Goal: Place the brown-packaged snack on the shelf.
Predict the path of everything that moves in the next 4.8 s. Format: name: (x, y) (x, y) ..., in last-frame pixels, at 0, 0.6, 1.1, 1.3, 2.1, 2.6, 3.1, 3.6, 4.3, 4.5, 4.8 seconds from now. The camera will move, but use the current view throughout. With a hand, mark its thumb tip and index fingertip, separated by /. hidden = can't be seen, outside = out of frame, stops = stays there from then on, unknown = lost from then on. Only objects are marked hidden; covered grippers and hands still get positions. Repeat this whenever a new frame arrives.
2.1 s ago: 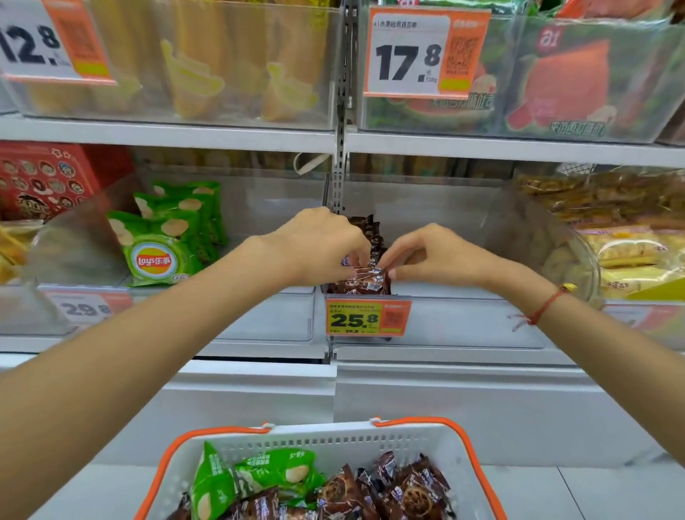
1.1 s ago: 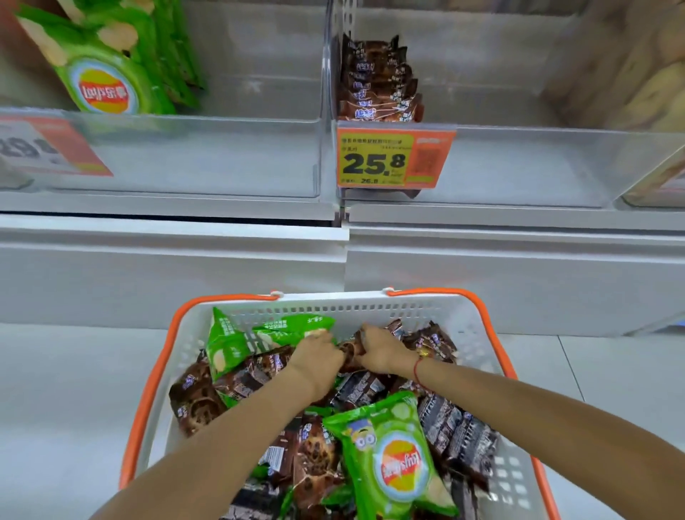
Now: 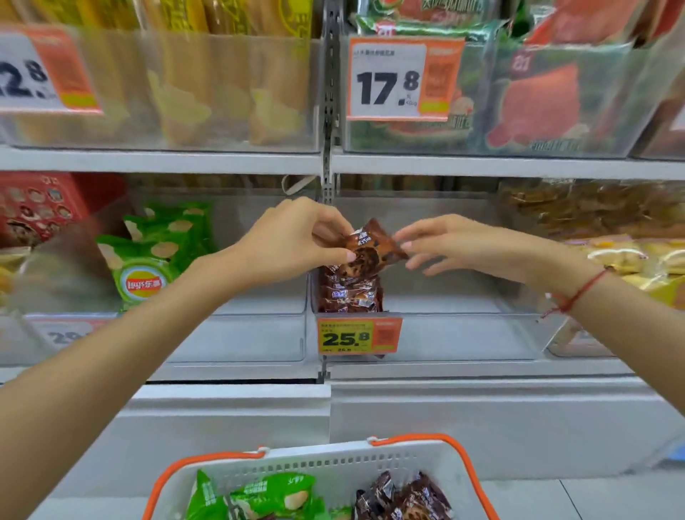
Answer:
brown cookie packet: (367, 251) (355, 279) (353, 278) (357, 283) (358, 299) (353, 300) (352, 301) (347, 301) stops
left hand: (357, 263)/(357, 245) (352, 280)/(347, 263) (350, 279)/(347, 262) (354, 287)/(352, 271) (350, 309)/(347, 301) (343, 315)/(347, 300) (344, 308)/(351, 287) (323, 448)/(330, 440) outside outside/(262, 519) outside/(287, 499)
right hand: (399, 253)/(387, 248) (384, 308)/(378, 315) (382, 317)/(372, 318) (374, 300)/(370, 304) (368, 296)/(361, 300) (367, 312)/(353, 309) (360, 303)/(355, 287) (377, 450)/(364, 449) outside outside/(303, 519) outside/(325, 482)

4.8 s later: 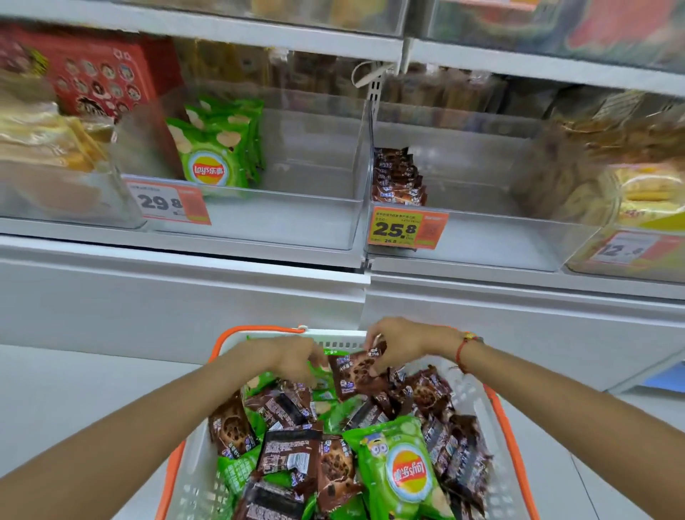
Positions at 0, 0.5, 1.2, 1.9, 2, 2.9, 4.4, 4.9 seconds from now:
brown cookie packet: (359, 372) (409, 238) (442, 157) (420, 164) stops
brown cookie packet: (337, 470) hidden hidden hidden hidden hidden (352, 437) (376, 344)
left hand: (320, 379)/(329, 357) (389, 217)/(392, 215) (377, 134)/(378, 127) (377, 135)/(381, 127) (377, 134)/(381, 126) (377, 133)/(379, 132) (323, 408)/(332, 377) (372, 334)/(377, 345)
right hand: (366, 370)/(361, 347) (410, 252)/(409, 220) (441, 165)/(443, 150) (421, 163)/(417, 152) (421, 163)/(416, 150) (440, 173)/(432, 175) (333, 411)/(333, 383) (371, 306)/(374, 303)

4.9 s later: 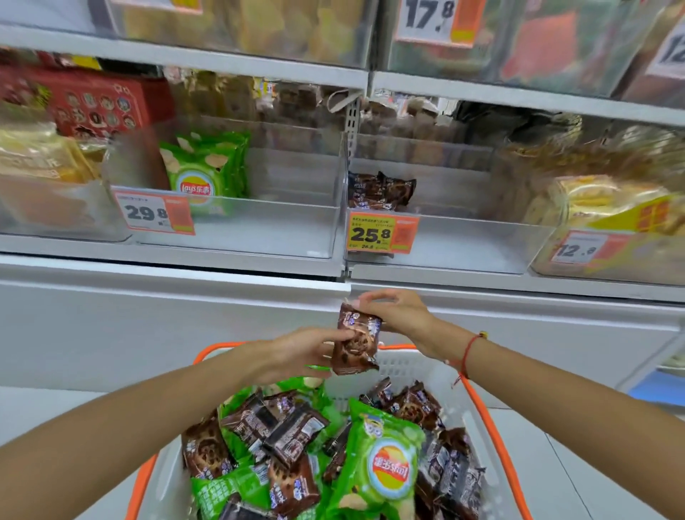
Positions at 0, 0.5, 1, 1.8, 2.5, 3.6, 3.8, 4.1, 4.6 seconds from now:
brown cookie packet: (356, 339) (341, 291) (363, 221) (412, 192) (400, 193) (409, 195) stops
brown cookie packet: (294, 433) (294, 433) (294, 433) (294, 433) (294, 433) (294, 433) (294, 433) (299, 432) (326, 385)
left hand: (353, 333)/(359, 346) (343, 287)/(339, 285) (347, 195)/(359, 208) (347, 175)/(348, 158) (347, 176)/(350, 161) (341, 261)/(346, 256) (307, 354)/(317, 347) (289, 444)/(286, 432) (326, 384)/(321, 369)
right hand: (351, 305)/(354, 304) (372, 274)/(369, 275) (383, 200)/(385, 195) (409, 194)/(417, 186) (401, 192)/(395, 182) (382, 296)/(375, 289) (347, 366)/(342, 364) (308, 438)/(308, 410) (333, 361)/(364, 382)

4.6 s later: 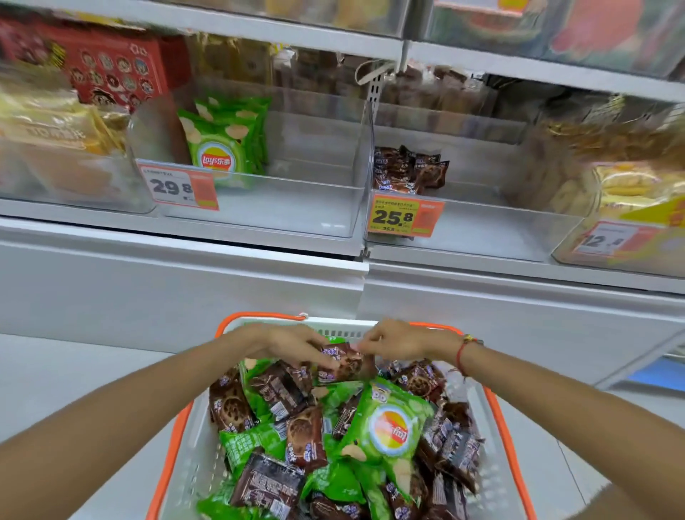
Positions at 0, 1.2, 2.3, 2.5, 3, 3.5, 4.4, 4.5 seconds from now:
brown cookie packet: (345, 363) (447, 172) (414, 168) (414, 167) (428, 164) (426, 171) stops
brown cookie packet: (281, 388) (281, 388) (281, 388) (281, 388) (281, 388) (281, 388) (285, 378) (302, 357)
left hand: (344, 361)/(337, 345) (376, 136)/(372, 124) (375, 136)/(373, 126) (376, 136)/(373, 126) (382, 135)/(373, 126) (332, 237)/(334, 236) (260, 371)/(291, 351) (269, 368)/(298, 340)
right hand: (350, 340)/(378, 359) (439, 186)/(444, 168) (413, 175)/(417, 167) (410, 175)/(416, 160) (432, 172)/(430, 161) (367, 297)/(359, 291) (297, 371)/(296, 363) (312, 349)/(318, 346)

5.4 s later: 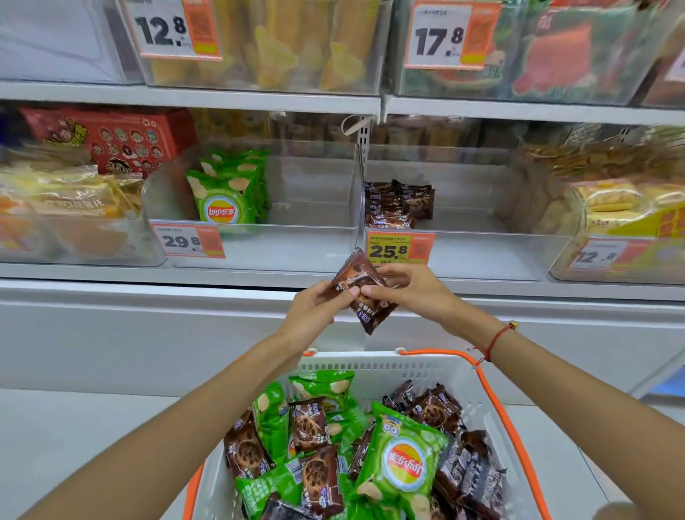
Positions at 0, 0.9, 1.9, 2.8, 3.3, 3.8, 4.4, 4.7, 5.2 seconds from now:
brown cookie packet: (364, 291) (441, 180) (418, 202) (421, 212) (421, 212) (421, 212) (421, 212) (421, 212) hidden
brown cookie packet: (308, 423) (308, 423) (308, 423) (308, 423) (308, 423) (309, 432) (350, 284) (382, 253) (418, 197)
left hand: (356, 290)/(358, 284) (375, 180)/(362, 163) (366, 187)/(363, 172) (346, 289)/(349, 283) (267, 413)/(293, 387) (274, 411)/(282, 398) (341, 283)/(340, 276) (370, 251)/(368, 233) (408, 197)/(405, 184)
right hand: (361, 290)/(361, 279) (443, 190)/(450, 171) (414, 212)/(411, 197) (390, 320)/(380, 315) (323, 428)/(306, 400) (317, 424)/(314, 403) (356, 286)/(354, 274) (375, 260)/(366, 237) (412, 209)/(413, 182)

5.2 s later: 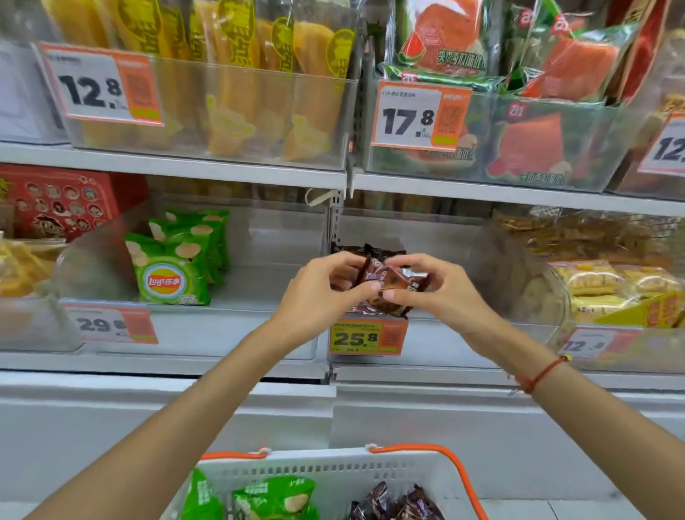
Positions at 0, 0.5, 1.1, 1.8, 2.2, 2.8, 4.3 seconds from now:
brown cookie packet: (390, 284) (405, 288) (395, 282) (401, 289) (394, 293) (394, 293) hidden
brown cookie packet: outside outside outside outside outside outside (429, 271)
left hand: (377, 283)/(375, 267) (340, 274)/(333, 249) (341, 274)/(335, 251) (342, 273)/(330, 250) (286, 404)/(288, 395) outside (342, 281)/(329, 252)
right hand: (383, 297)/(384, 265) (401, 293)/(404, 276) (387, 282)/(385, 267) (403, 294)/(393, 279) (337, 454)/(326, 446) outside (431, 271)/(433, 258)

